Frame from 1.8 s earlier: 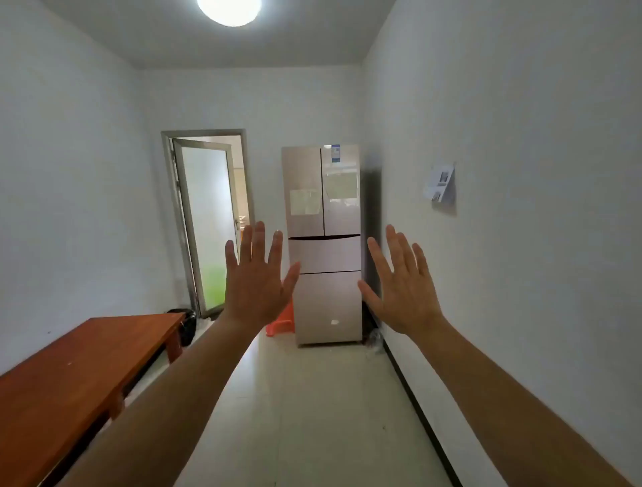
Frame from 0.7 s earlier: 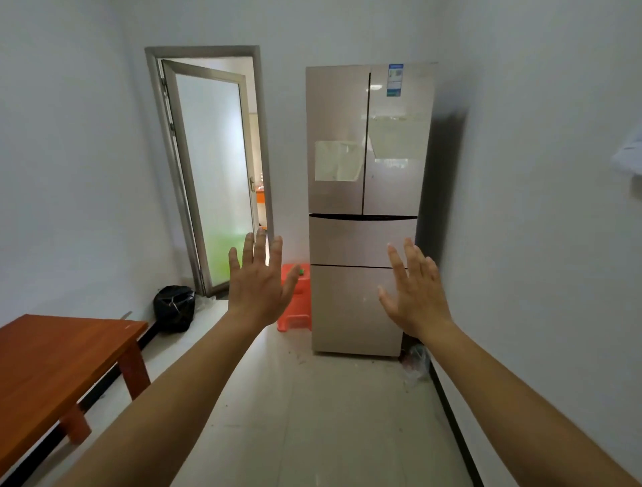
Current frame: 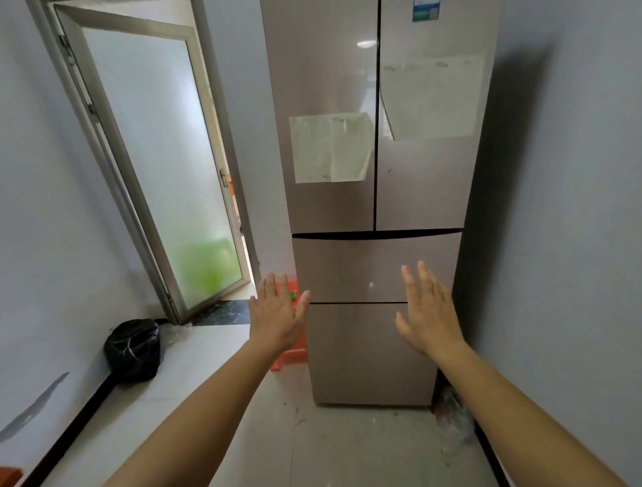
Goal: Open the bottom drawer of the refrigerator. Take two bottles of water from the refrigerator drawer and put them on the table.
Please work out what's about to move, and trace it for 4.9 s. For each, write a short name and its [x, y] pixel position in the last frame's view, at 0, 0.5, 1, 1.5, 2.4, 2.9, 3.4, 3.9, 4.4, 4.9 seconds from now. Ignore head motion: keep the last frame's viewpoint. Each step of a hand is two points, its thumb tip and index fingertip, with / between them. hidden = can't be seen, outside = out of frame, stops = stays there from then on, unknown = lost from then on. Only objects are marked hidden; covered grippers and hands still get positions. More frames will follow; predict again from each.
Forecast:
refrigerator compartment door: [373, 269] [373, 269] [378, 266] [382, 273] [441, 329] [489, 323] [523, 336] [495, 309] stops
left hand: [304, 291]/[282, 272] [290, 234]/[276, 233] [298, 237]/[296, 241] [298, 249]/[296, 251] [409, 293]/[422, 303] [500, 298]/[501, 309] [422, 272]/[421, 277] [337, 260]/[339, 270] [347, 253]/[351, 251] [332, 244]/[349, 249]
right hand: [396, 314]/[410, 265] [340, 255]/[347, 231] [321, 256]/[332, 239] [320, 251]/[332, 251] [440, 306]/[441, 303] [564, 333]/[576, 324] [496, 308]/[516, 288] [379, 270]/[390, 268] [376, 255]/[381, 254] [377, 252]/[375, 248]

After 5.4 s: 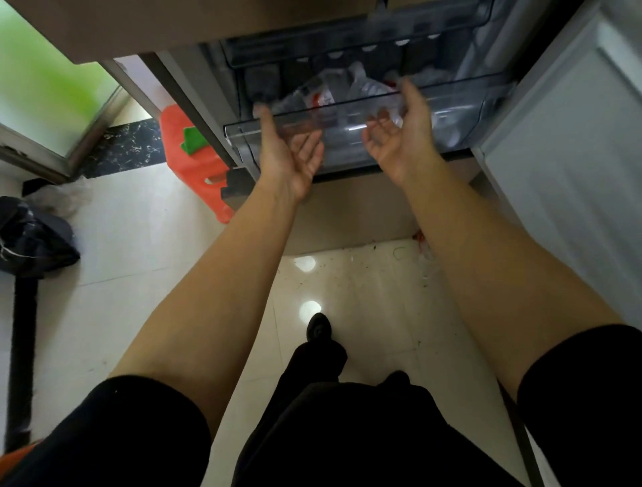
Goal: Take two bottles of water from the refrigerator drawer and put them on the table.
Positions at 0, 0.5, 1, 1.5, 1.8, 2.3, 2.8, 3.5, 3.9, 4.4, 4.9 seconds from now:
clear plastic drawer: [361, 120] [371, 157] [367, 155] stops
water bottle with red label: [316, 95] [316, 95] [316, 95] [316, 95] [338, 141] [336, 145] [320, 113] [284, 131] [348, 165] [327, 146] [328, 139]
water bottle with red label: [369, 92] [369, 92] [369, 92] [369, 92] [385, 152] [380, 144] [393, 117] [396, 145] [420, 177] [426, 121] [416, 114]
left hand: [267, 109]/[300, 126] [297, 188]/[319, 196] [301, 160]/[292, 176] [332, 168]/[313, 129] [336, 171]/[319, 136] [316, 162]/[317, 133] [328, 131]/[304, 108] [244, 75]/[251, 72] [310, 147]/[277, 115] [337, 150]/[314, 129] [332, 158]/[318, 118]
right hand: [396, 80]/[383, 96] [390, 176]/[385, 180] [405, 164]/[415, 197] [410, 156]/[412, 145] [409, 174]/[412, 144] [387, 175]/[395, 136] [408, 154]/[411, 104] [419, 171]/[384, 109] [440, 201]/[405, 149] [404, 149]/[428, 92] [384, 146]/[414, 93]

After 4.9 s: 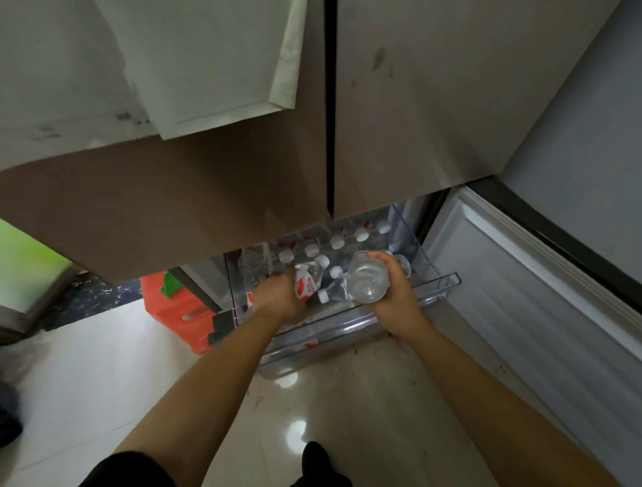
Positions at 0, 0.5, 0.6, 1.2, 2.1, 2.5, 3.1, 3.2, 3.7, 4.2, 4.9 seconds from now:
water bottle with red label: [303, 285] [292, 308] [295, 314] [310, 449] hidden hidden hidden hidden hidden hidden hidden
water bottle with red label: [367, 278] [357, 286] [356, 301] [383, 355] hidden hidden hidden hidden hidden hidden hidden
left hand: [309, 301]/[292, 270] [315, 313]/[294, 291] [320, 320]/[301, 298] [331, 406]/[305, 405] unknown
right hand: [349, 296]/[362, 258] [376, 317]/[354, 271] [383, 292]/[353, 279] [382, 369]/[380, 307] unknown

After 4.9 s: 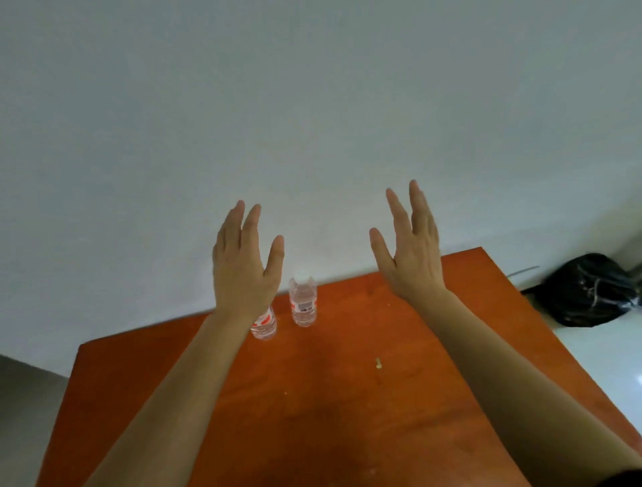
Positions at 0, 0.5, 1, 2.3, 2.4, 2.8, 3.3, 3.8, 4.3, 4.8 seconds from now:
left hand: [277, 236]/[255, 207] outside unknown
right hand: [375, 228]/[392, 189] outside unknown

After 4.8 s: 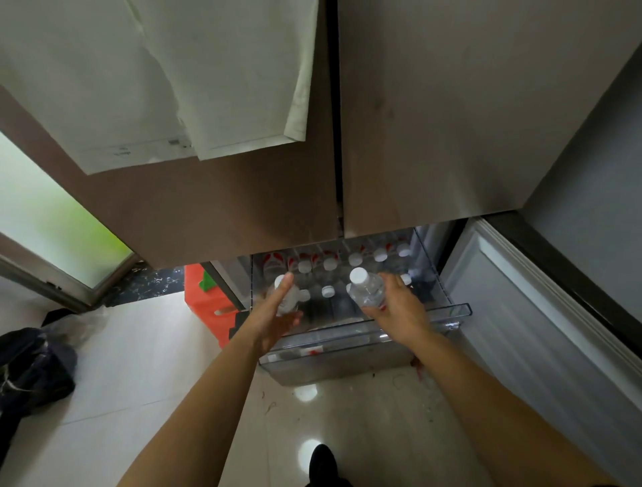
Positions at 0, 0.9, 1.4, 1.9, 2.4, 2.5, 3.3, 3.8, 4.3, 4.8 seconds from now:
water bottle with red label: [285, 296] [161, 396] outside hidden hidden hidden hidden hidden hidden hidden
water bottle with red label: [369, 290] [284, 309] outside hidden hidden hidden hidden hidden hidden hidden
left hand: [292, 275]/[297, 289] [184, 375]/[149, 368] unknown
right hand: [363, 309]/[374, 277] [275, 337]/[288, 286] outside unknown

